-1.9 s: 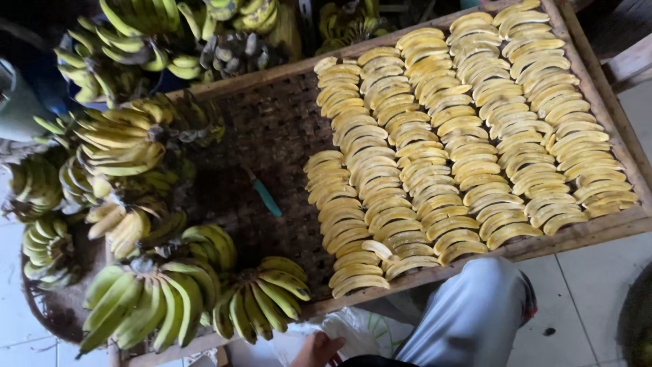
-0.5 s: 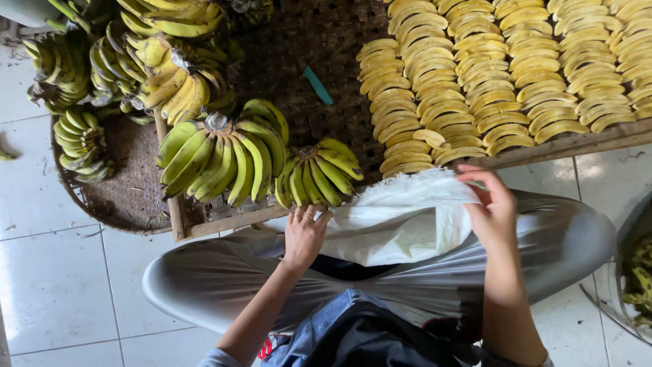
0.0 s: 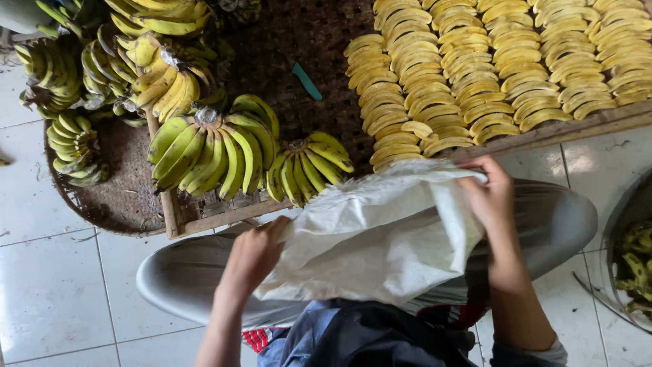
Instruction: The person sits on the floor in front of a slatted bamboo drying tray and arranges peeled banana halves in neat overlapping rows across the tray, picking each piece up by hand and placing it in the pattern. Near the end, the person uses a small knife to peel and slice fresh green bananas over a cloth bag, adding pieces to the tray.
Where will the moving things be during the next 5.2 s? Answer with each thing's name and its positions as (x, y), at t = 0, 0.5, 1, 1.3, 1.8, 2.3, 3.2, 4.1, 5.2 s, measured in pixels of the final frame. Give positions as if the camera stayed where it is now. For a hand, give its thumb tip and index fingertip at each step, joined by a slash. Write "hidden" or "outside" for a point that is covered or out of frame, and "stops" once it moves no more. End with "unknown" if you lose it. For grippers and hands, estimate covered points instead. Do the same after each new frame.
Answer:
white cloth sack: (372, 236) (333, 208) (326, 201) (332, 203) (302, 218) (329, 218) (299, 228) (322, 226) (291, 236)
small knife with teal handle: (303, 76) (303, 76) (303, 76) (303, 76) (303, 76) (303, 76) (310, 74) (373, 237) (344, 179)
left hand: (279, 240)/(286, 222) (324, 246)/(330, 231) (357, 234)/(360, 230) (343, 246)/(351, 223) (319, 258)/(316, 251) (339, 201)/(346, 170) (338, 186)/(339, 165) (326, 181)/(332, 158) (255, 153)/(245, 131)
right hand: (460, 178)/(461, 169) (429, 161)/(433, 141) (350, 210)/(346, 205) (349, 241)/(338, 234) (292, 206)/(293, 190) (373, 244)/(355, 239) (298, 80)/(309, 60) (380, 242)/(368, 233) (336, 183)/(332, 175)

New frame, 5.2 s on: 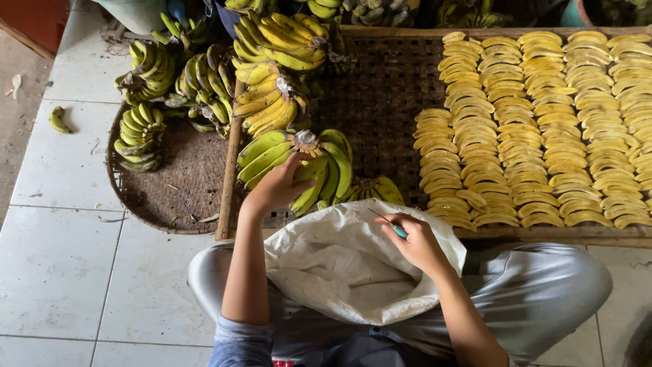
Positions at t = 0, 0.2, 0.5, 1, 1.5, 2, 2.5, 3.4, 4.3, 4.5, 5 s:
small knife with teal handle: (393, 226) (392, 221) (369, 237) (380, 230) (399, 228) (421, 245) (422, 235) (399, 220) (404, 227) (388, 204) (383, 139)
single green banana: (304, 173) (310, 161) (349, 196) (357, 200) (383, 206) (370, 191) (387, 218) (367, 212) (362, 202) (370, 188) (363, 164)
left hand: (312, 181)/(308, 160) (318, 158)/(313, 151) (333, 192)/(353, 195) (347, 197)/(362, 195) (373, 210)/(385, 196) (373, 199)/(377, 185) (389, 227)/(392, 210) (364, 208)/(372, 205) (361, 198)/(363, 180) (363, 189)/(360, 168) (346, 174)/(362, 159)
right hand: (383, 228)/(380, 220) (380, 223)/(377, 211) (366, 245)/(375, 213) (380, 237)/(387, 213) (402, 237)/(401, 219) (403, 258)/(411, 218) (404, 221)/(404, 211) (379, 216)/(382, 214) (382, 233)/(390, 211) (372, 209)/(376, 196) (375, 149)/(380, 145)

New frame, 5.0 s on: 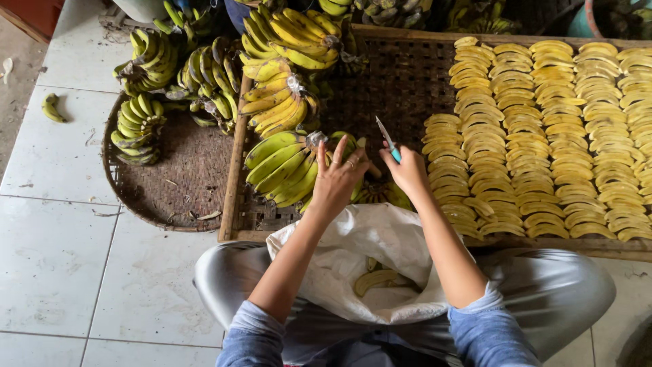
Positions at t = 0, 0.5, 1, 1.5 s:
small knife with teal handle: (389, 142) (408, 172) (401, 180) (427, 173)
single green banana: (351, 163) (361, 176) (378, 131) (411, 157)
left hand: (352, 177)/(369, 162) (345, 163)/(361, 156) (363, 146)/(356, 114) (392, 171)/(387, 144)
right hand: (381, 152)/(386, 148) (397, 177)/(396, 171) (392, 182)/(402, 158) (423, 178)/(444, 155)

